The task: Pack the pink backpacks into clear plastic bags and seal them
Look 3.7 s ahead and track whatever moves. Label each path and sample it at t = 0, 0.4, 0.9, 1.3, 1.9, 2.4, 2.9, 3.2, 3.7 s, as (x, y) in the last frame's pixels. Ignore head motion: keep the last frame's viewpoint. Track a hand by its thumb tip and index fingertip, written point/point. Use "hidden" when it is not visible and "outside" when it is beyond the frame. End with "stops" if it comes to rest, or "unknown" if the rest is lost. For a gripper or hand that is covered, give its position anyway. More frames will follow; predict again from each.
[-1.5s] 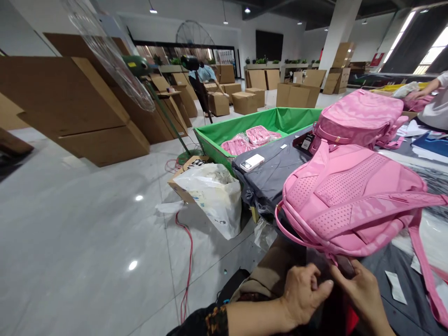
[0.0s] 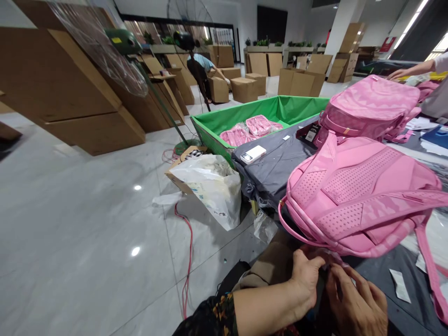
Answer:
small translucent wrapper: (326, 260) (330, 260) (333, 262) (335, 265) (340, 275) (328, 267) (329, 269) (338, 272) (333, 262)
strip of clear tape: hidden hidden hidden hidden hidden hidden outside outside (339, 261)
left hand: (327, 262)/(318, 245) (332, 259)/(326, 258) (337, 267)/(339, 280) (335, 256)/(337, 248) (342, 269)/(336, 262) (334, 265)/(322, 254) (335, 264)/(322, 254) (346, 272)/(332, 260) (346, 273)/(340, 261)
right hand: (337, 279)/(329, 272) (336, 257)/(337, 261) (334, 268)/(332, 262) (337, 262)/(337, 267) (365, 280)/(363, 280) unknown

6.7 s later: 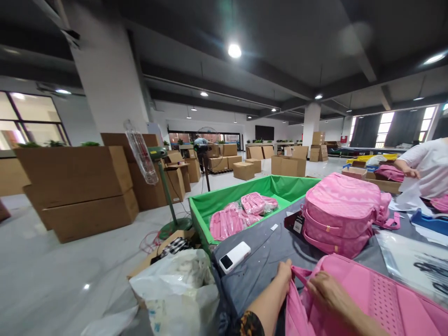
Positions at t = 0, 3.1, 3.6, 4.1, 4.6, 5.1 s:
pink backpack: (367, 306) outside outside outside outside outside
right hand: (308, 278)/(310, 292) (408, 284)/(424, 291) (396, 303)/(394, 288) outside (394, 320)/(393, 324) (391, 316)/(388, 315)

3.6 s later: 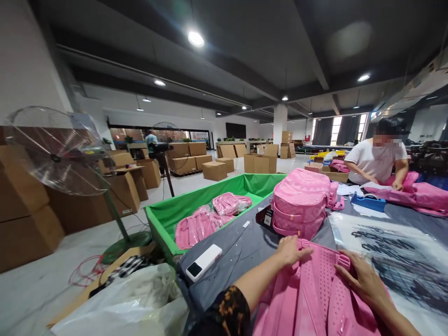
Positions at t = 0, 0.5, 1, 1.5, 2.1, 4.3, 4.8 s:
pink backpack: (318, 294) outside outside outside (325, 323) (321, 314) outside
left hand: (312, 253)/(301, 241) (303, 296)/(308, 288) (314, 272)/(311, 264) (340, 293)/(324, 257) (339, 298)/(325, 269) (327, 274)/(330, 260) outside
right hand: (337, 263)/(337, 253) (351, 329)/(344, 307) (338, 277)/(338, 280) (336, 275)/(335, 274) (347, 275)/(338, 264) (308, 316)/(297, 288) (323, 335)/(312, 318)

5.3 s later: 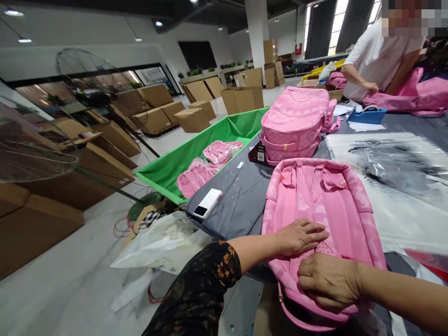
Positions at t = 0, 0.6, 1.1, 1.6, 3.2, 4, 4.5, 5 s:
pink backpack: (318, 233) (311, 236) (306, 223) (300, 217) (308, 222) (308, 228) stops
clear plastic bag: (392, 173) (392, 173) (392, 173) (401, 171) (437, 184) (407, 202) (376, 205) (347, 178)
left hand: (320, 247)/(328, 237) (323, 291)/(323, 247) (334, 231)/(330, 204) (325, 231)/(323, 204) (335, 233)/(327, 212) (316, 226)/(311, 195) (267, 197)/(274, 193) (275, 152)/(277, 150)
right hand: (310, 299)/(307, 300) (325, 245)/(315, 232) (375, 186)/(368, 186) (408, 174)/(410, 175) (361, 190)/(389, 194) (320, 209)/(324, 209) unknown

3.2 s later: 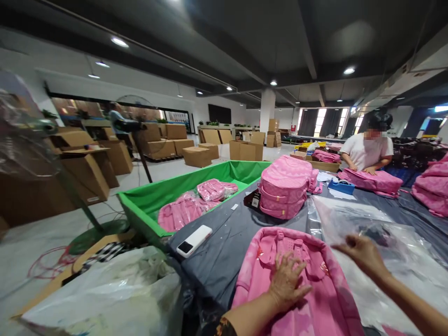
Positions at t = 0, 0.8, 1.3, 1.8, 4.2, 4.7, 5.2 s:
pink backpack: (294, 285) (293, 293) (293, 293) (293, 293) hidden (300, 284) (306, 278)
clear plastic bag: (382, 247) (365, 260) (350, 265) (326, 236) hidden (300, 290) (306, 292)
left hand: (317, 291)/(311, 268) (300, 278)/(296, 245) (257, 244)/(264, 240) (270, 203)/(271, 202) unknown
right hand: (332, 244)/(353, 252) (303, 257)/(306, 260) unknown

